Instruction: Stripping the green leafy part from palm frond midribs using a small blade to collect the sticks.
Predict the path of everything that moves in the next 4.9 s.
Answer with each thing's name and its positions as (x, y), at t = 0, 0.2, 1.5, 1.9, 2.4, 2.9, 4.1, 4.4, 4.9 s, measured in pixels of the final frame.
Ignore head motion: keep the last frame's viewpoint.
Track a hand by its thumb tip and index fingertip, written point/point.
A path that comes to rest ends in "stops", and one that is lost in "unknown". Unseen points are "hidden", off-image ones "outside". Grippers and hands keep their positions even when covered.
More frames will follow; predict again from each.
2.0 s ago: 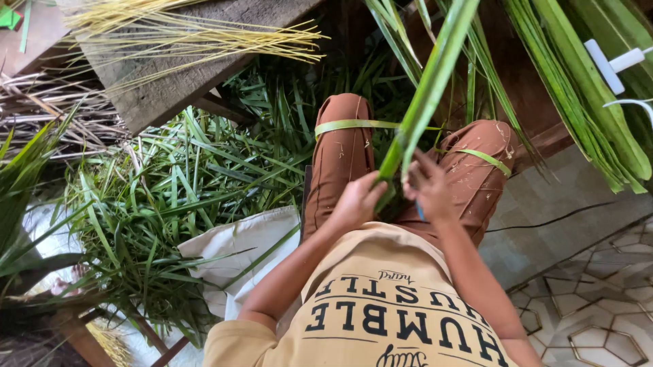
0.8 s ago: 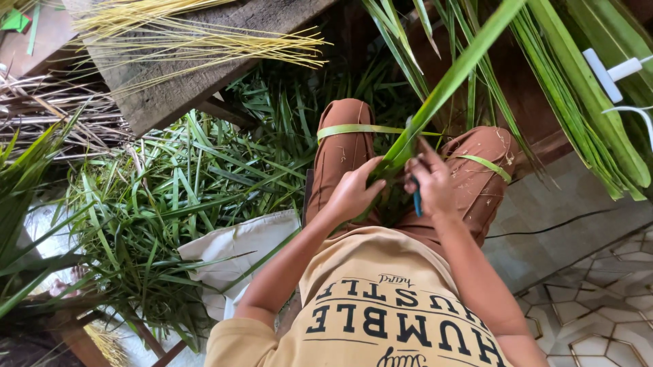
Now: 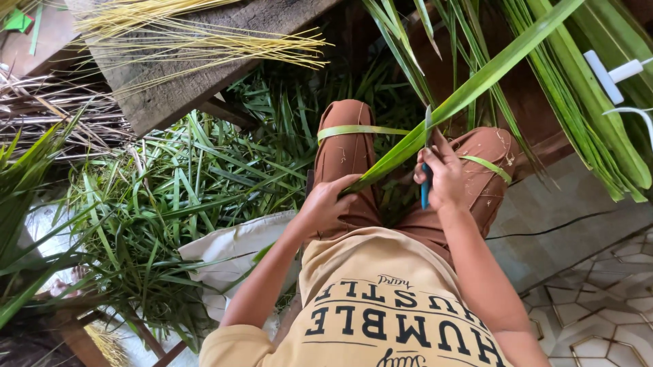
small knife with blue handle: (426, 159) (414, 166) (433, 156) (406, 169) (417, 166) (421, 163) (415, 162) (395, 195) (399, 183)
green palm leaflet with midrib: (439, 116) (437, 113) (413, 144) (394, 152) (392, 158) (380, 170) (361, 151) (372, 155) (381, 156)
left hand: (357, 199)/(364, 173) (369, 205)/(370, 160) (358, 195)/(362, 181) (384, 168)/(389, 156) (377, 183)/(381, 162) (366, 181)/(372, 175) (360, 158)/(363, 149) (375, 161)/(375, 153) (372, 163)/(374, 164)
right hand: (424, 150)/(434, 124) (415, 154)/(422, 128) (429, 145)/(441, 118) (403, 162)/(415, 135) (416, 155)/(426, 126) (421, 153)/(425, 123) (419, 175)/(417, 147) (391, 179)/(390, 149) (394, 176)/(391, 144)

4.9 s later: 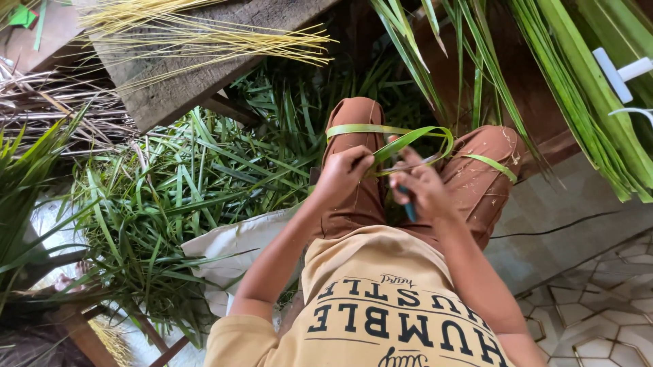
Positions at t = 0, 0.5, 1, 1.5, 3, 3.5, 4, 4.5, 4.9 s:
small knife with blue handle: (401, 181) (390, 179) (394, 175) (413, 174) (401, 169) (401, 147) (401, 166) (426, 154) (394, 182)
green palm leaflet with midrib: (383, 154) (387, 159) (387, 155) (373, 156) (370, 145) (372, 146) (370, 129) (380, 160) (394, 153)
narrow green leaf strip: (371, 128) (371, 128) (371, 128) (371, 128) (371, 128) (371, 128) (381, 53) hidden hidden
left hand: (373, 161)/(376, 162) (381, 155)/(378, 169) (382, 150)/(384, 161) (368, 163)/(370, 176) (383, 154)/(381, 158) (368, 151)/(367, 154) (377, 131)/(377, 130) (364, 172)/(362, 169) (383, 164)/(384, 164)
right hand: (396, 174)/(394, 142) (385, 178)/(377, 162) (391, 170)/(389, 144) (407, 162)/(408, 133) (395, 165)/(398, 136) (397, 135)/(406, 113) (396, 144)/(394, 118) (427, 146)/(429, 114) (390, 176)/(388, 147)

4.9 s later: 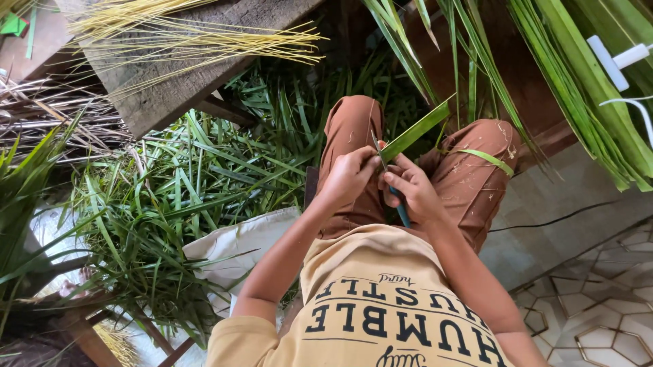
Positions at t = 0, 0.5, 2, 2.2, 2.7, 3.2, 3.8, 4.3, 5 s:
small knife with blue handle: (391, 180) (394, 180) (421, 181) (453, 154) (416, 185) (400, 183) (392, 187) (397, 186) (439, 155)
green palm leaflet with midrib: (390, 151) (377, 166) (372, 173) (365, 171) (372, 175) (382, 162) (396, 155) (388, 161) (376, 168)
left hand: (379, 162)/(379, 163) (374, 158)/(380, 165) (369, 170)/(373, 181) (359, 171)/(364, 181) (371, 169)/(371, 185) (376, 166)/(380, 173) (379, 169)/(381, 175) (375, 162)/(384, 172) (369, 188)/(371, 171)
right hand: (386, 175)/(383, 145) (390, 176)/(385, 156) (412, 162)/(408, 132) (454, 133)/(459, 100) (406, 171)/(402, 139) (397, 177)/(393, 148) (388, 183)/(382, 155) (392, 180)/(388, 154) (436, 144)/(444, 112)

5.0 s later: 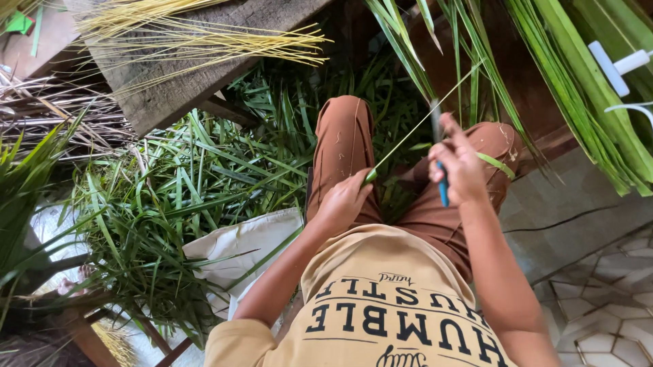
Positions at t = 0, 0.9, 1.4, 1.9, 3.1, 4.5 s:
small knife with blue handle: (440, 155) (397, 191) (427, 175) (397, 188) (403, 183) (416, 172)
green palm leaflet with midrib: (377, 167) (380, 165) (372, 177) (369, 167) (367, 166) (397, 157)
left hand: (370, 187)/(372, 170) (370, 171)/(375, 181) (359, 187)/(362, 196) (361, 181)/(361, 181) (354, 186)/(348, 190) (374, 179)/(369, 171)
right hand: (437, 143)/(445, 112) (393, 190)/(390, 158) (423, 156)/(417, 124) (391, 185)/(392, 147) (398, 172)/(398, 141) (411, 163)/(410, 133)

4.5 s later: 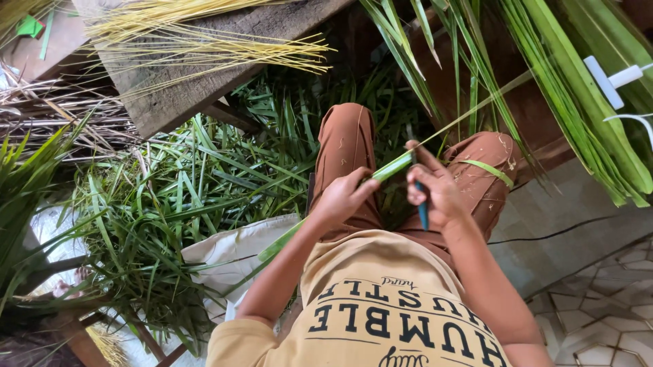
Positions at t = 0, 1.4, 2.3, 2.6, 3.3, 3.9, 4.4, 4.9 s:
small knife with blue handle: (418, 178) (404, 197) (399, 194) (421, 184) (398, 203) (449, 173) (435, 177) (400, 195)
green palm leaflet with midrib: (400, 163) (412, 151) (402, 150) (399, 156) (395, 155) (398, 154) (402, 159) (422, 140)
left hand: (377, 185)/(372, 177) (379, 177)/(387, 183) (373, 186)/(377, 167) (367, 191)/(374, 174) (365, 188)/(375, 188) (350, 198)/(361, 194) (350, 197)/(355, 201) (382, 196)/(375, 176)
right hand: (414, 169)/(413, 140) (397, 189)/(394, 162) (394, 190)/(394, 159) (413, 172)/(407, 144) (392, 197)/(385, 167) (447, 151)/(447, 118) (432, 165)/(425, 134) (396, 188)/(393, 157)

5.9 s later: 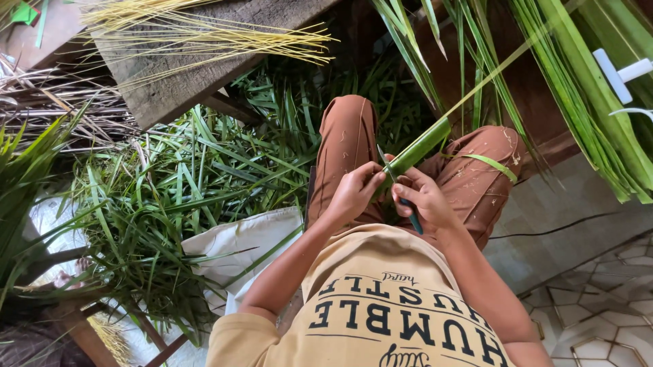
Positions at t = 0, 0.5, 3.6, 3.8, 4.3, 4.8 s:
small knife with blue handle: (399, 190) (404, 190) hidden hidden (413, 217) (399, 207)
green palm leaflet with midrib: (444, 119) (443, 116) (429, 118) (431, 117) (430, 113) (439, 119)
left hand: (383, 176)/(385, 179) (380, 169)/(389, 176) (364, 201)/(368, 191) (364, 200)/(368, 190) (373, 191)/(371, 175) (377, 191)/(380, 176)

